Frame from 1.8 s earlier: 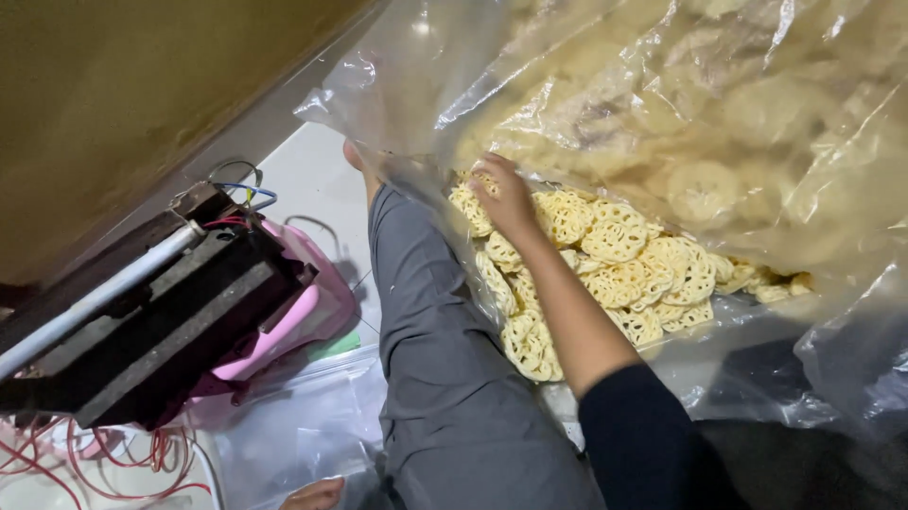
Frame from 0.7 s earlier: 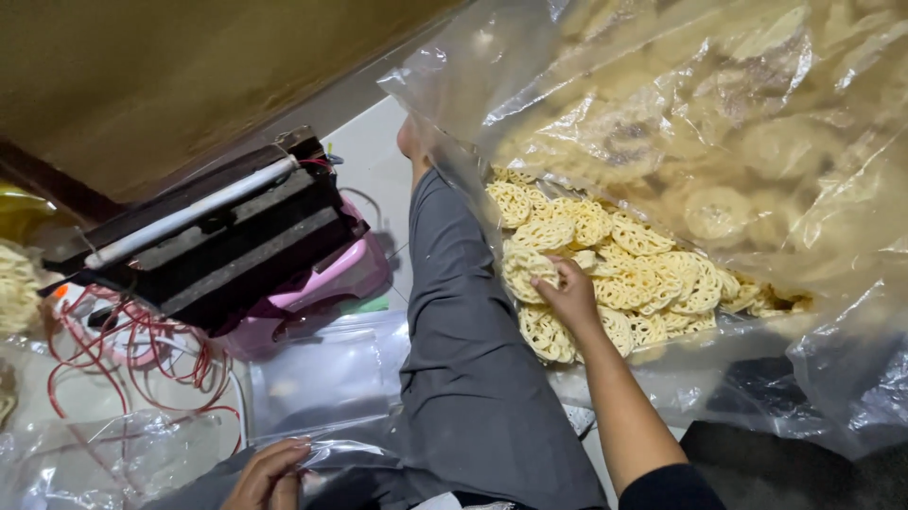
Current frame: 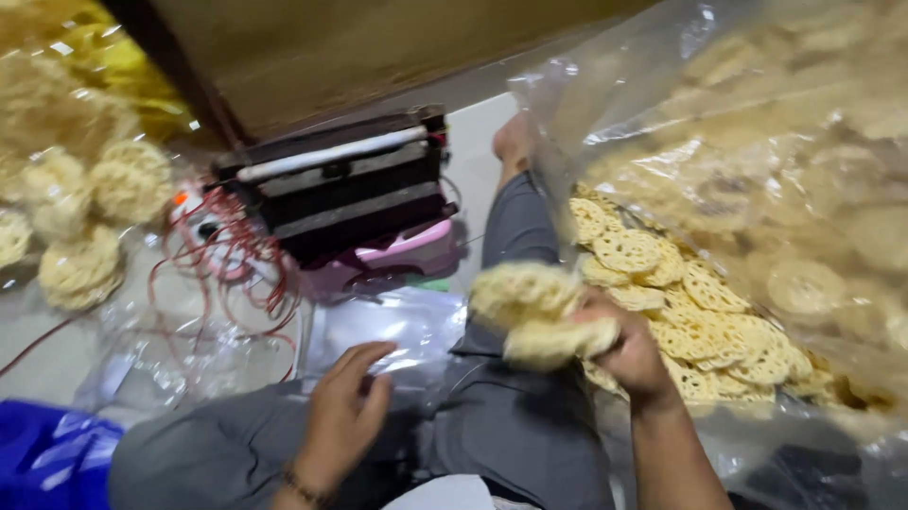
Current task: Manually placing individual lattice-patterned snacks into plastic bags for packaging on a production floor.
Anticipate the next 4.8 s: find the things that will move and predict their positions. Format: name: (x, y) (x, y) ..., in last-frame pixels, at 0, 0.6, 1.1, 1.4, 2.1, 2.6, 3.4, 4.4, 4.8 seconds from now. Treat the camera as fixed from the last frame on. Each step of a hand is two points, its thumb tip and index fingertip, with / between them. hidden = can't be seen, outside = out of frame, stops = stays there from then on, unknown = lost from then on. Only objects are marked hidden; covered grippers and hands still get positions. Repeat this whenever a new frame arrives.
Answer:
small clear plastic bag: (411, 385) (435, 403) (434, 400) (427, 398) (427, 486) (434, 464) (428, 430) (407, 381) (396, 250)
round lattice cracker: (525, 293) (438, 392) (423, 382) (414, 376) (422, 490) (419, 495) (421, 455) (404, 391) (391, 256)
round lattice cracker: (559, 341) (448, 439) (449, 466) (451, 452) (454, 426) (438, 460) (429, 418) (406, 375) (397, 244)
left hand: (382, 384)/(393, 350) (428, 411)/(439, 369) (422, 408)/(442, 362) (418, 406)/(438, 352) (419, 505)/(433, 435) (426, 463)/(440, 407) (382, 394)/(413, 353) (348, 367)/(353, 340) (330, 240)/(340, 247)
right hand: (576, 353)/(578, 316) (480, 439)/(443, 403) (497, 460)/(467, 445) (462, 407)/(448, 365) (488, 384)/(471, 373) (467, 426)/(440, 425) (485, 365)/(472, 347) (471, 365)/(468, 355) (446, 207)/(441, 205)

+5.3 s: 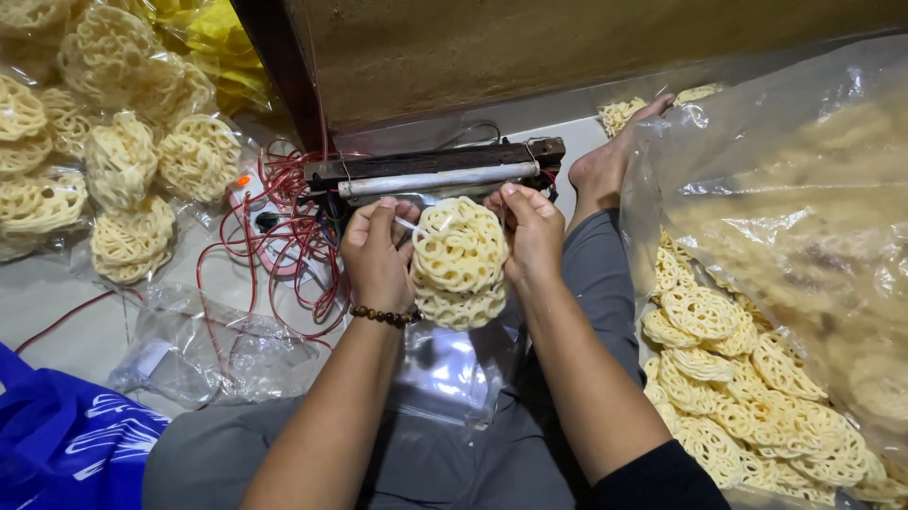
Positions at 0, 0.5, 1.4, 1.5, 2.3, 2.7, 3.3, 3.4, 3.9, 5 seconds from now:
small clear plastic bag: (458, 259) (461, 273) (453, 449) (446, 458) hidden hidden hidden hidden hidden hidden
round lattice cracker: (460, 295) (460, 308) (489, 470) (481, 479) hidden hidden hidden hidden hidden hidden
round lattice cracker: (458, 245) (461, 260) (445, 438) (436, 448) hidden hidden hidden hidden hidden hidden
small clear plastic bag: hidden hidden hidden hidden (431, 335) (427, 332) (536, 375) (536, 381) (494, 406) (510, 436)
round lattice cracker: hidden hidden hidden hidden hidden (739, 332) (662, 323) (666, 326) (672, 327) (508, 445)
left hand: (386, 201)/(390, 203) (388, 218)/(393, 220) (432, 425)/(426, 369) (417, 430)/(414, 378) (444, 353)/(432, 319) (447, 341)/(435, 312) (541, 412)/(536, 404) (527, 410)/(531, 400) (467, 388)/(472, 372) (471, 461)/(495, 416)
right hand: (510, 187)/(505, 189) (516, 203)/(512, 200) (504, 495)/(511, 428) (504, 503)/(504, 437) (699, 358)/(701, 330) (745, 348)/(742, 348) (674, 338)/(684, 330) (674, 339)/(679, 332) (679, 346)/(692, 330) outside/(549, 487)

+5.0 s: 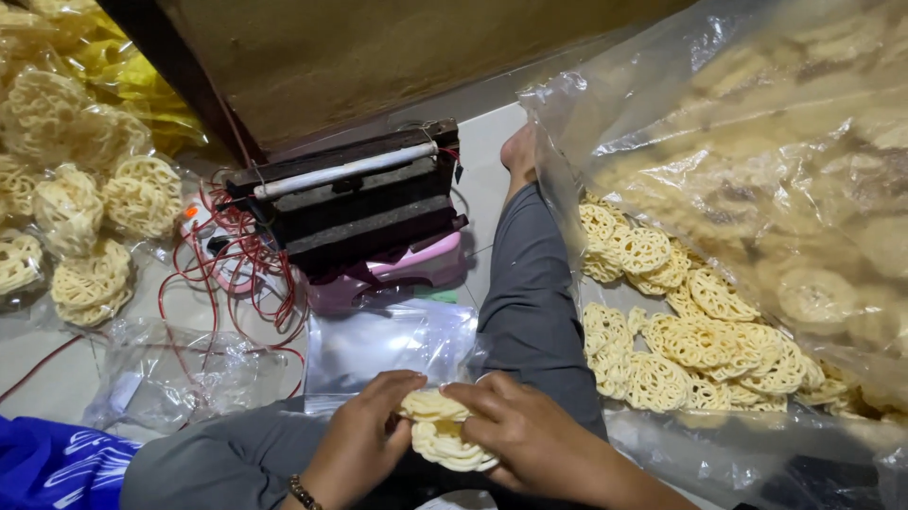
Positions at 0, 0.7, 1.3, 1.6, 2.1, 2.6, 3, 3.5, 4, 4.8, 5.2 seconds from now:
small clear plastic bag: (433, 397) (450, 389) (462, 376) (474, 372) (420, 348) (436, 354) (441, 394) outside (439, 504) (416, 453) (408, 420)
round lattice cracker: (433, 405) (443, 388) (456, 373) (435, 353) (419, 337) (436, 351) (428, 369) outside outside (414, 479) (405, 425)
round lattice cracker: (454, 442) (512, 422) (487, 394) (496, 409) (520, 356) (564, 303) (592, 385) (485, 432) (441, 501) (420, 447) (409, 406)
left hand: (404, 429)/(422, 384) (433, 422)/(453, 373) (464, 419)/(485, 365) (451, 371)/(461, 324) (410, 346)/(394, 305) (419, 371)/(414, 332) (409, 411)/(398, 373) (446, 508)/(454, 443) (427, 490)/(453, 442) (367, 416)/(400, 399) (356, 400)/(354, 411)
right hand: (495, 461)/(467, 433) (547, 455)/(521, 436) (505, 420)/(492, 393) (502, 398)/(476, 378) (536, 354)/(525, 323) (600, 311)/(613, 274) (655, 399)/(657, 368) (523, 406)/(516, 395) (470, 468)/(471, 467) (485, 377)/(467, 376) (484, 378)/(492, 382)

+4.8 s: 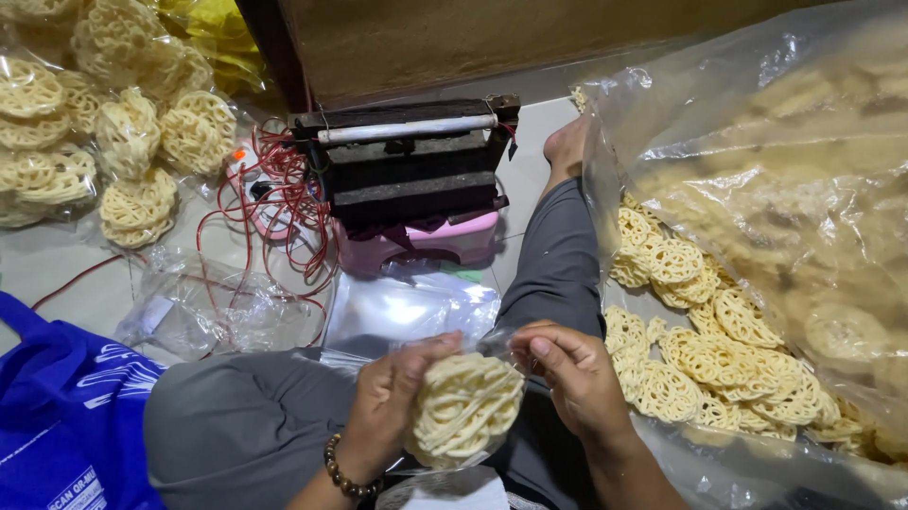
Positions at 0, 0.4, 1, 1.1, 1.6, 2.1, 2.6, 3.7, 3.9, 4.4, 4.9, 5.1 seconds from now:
small clear plastic bag: (463, 405) (457, 374) (458, 317) (464, 293) (436, 200) (436, 200) (430, 294) (392, 419) (194, 164) hidden hidden hidden
round lattice cracker: (457, 429) (453, 378) (458, 322) (464, 299) (440, 234) (440, 236) hidden (427, 426) (209, 212) hidden hidden hidden
round lattice cracker: (465, 401) (458, 362) (459, 311) (465, 287) (435, 188) (435, 187) hidden (373, 427) (179, 122) hidden hidden hidden
small clear plastic bag: hidden hidden hidden hidden hidden hidden hidden hidden hidden (414, 299) (505, 336) (530, 363)
left hand: (424, 362)/(452, 353) (412, 346)/(408, 357) (404, 316)/(408, 299) (405, 288)/(407, 276) (372, 147)/(374, 151) (368, 144)/(369, 147) (419, 261)/(418, 254) (226, 446)/(218, 382) (260, 380)/(242, 344) (445, 317)/(440, 286) (474, 363)/(488, 325) (521, 401)/(519, 368)
right hand: (534, 347)/(516, 344) (532, 348)/(540, 353) (524, 327)/(512, 314) (525, 292)/(517, 284) (484, 137)/(481, 140) (486, 135)/(484, 137) (437, 258)/(433, 232) (440, 418)/(404, 381) (385, 300)/(370, 226) (653, 333)/(665, 316) (630, 350)/(655, 317) (665, 344)/(673, 333)

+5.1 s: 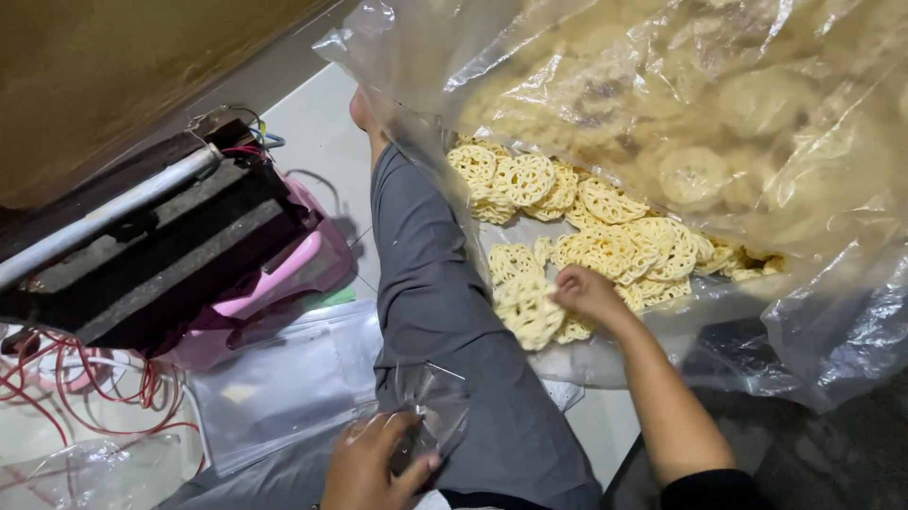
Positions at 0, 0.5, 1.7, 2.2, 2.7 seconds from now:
small clear plastic bag: (423, 408) (430, 432) (342, 475) outside outside
pair of lattice crackers: (528, 309) (577, 261) (365, 337) (372, 334) (328, 435)
left hand: (429, 459)/(414, 421) (436, 479)/(426, 458) (312, 500)/(308, 455) outside outside
right hand: (555, 299)/(558, 283) (605, 258)/(613, 249) (416, 358)/(399, 325) (415, 353)/(399, 320) (370, 439)/(348, 388)

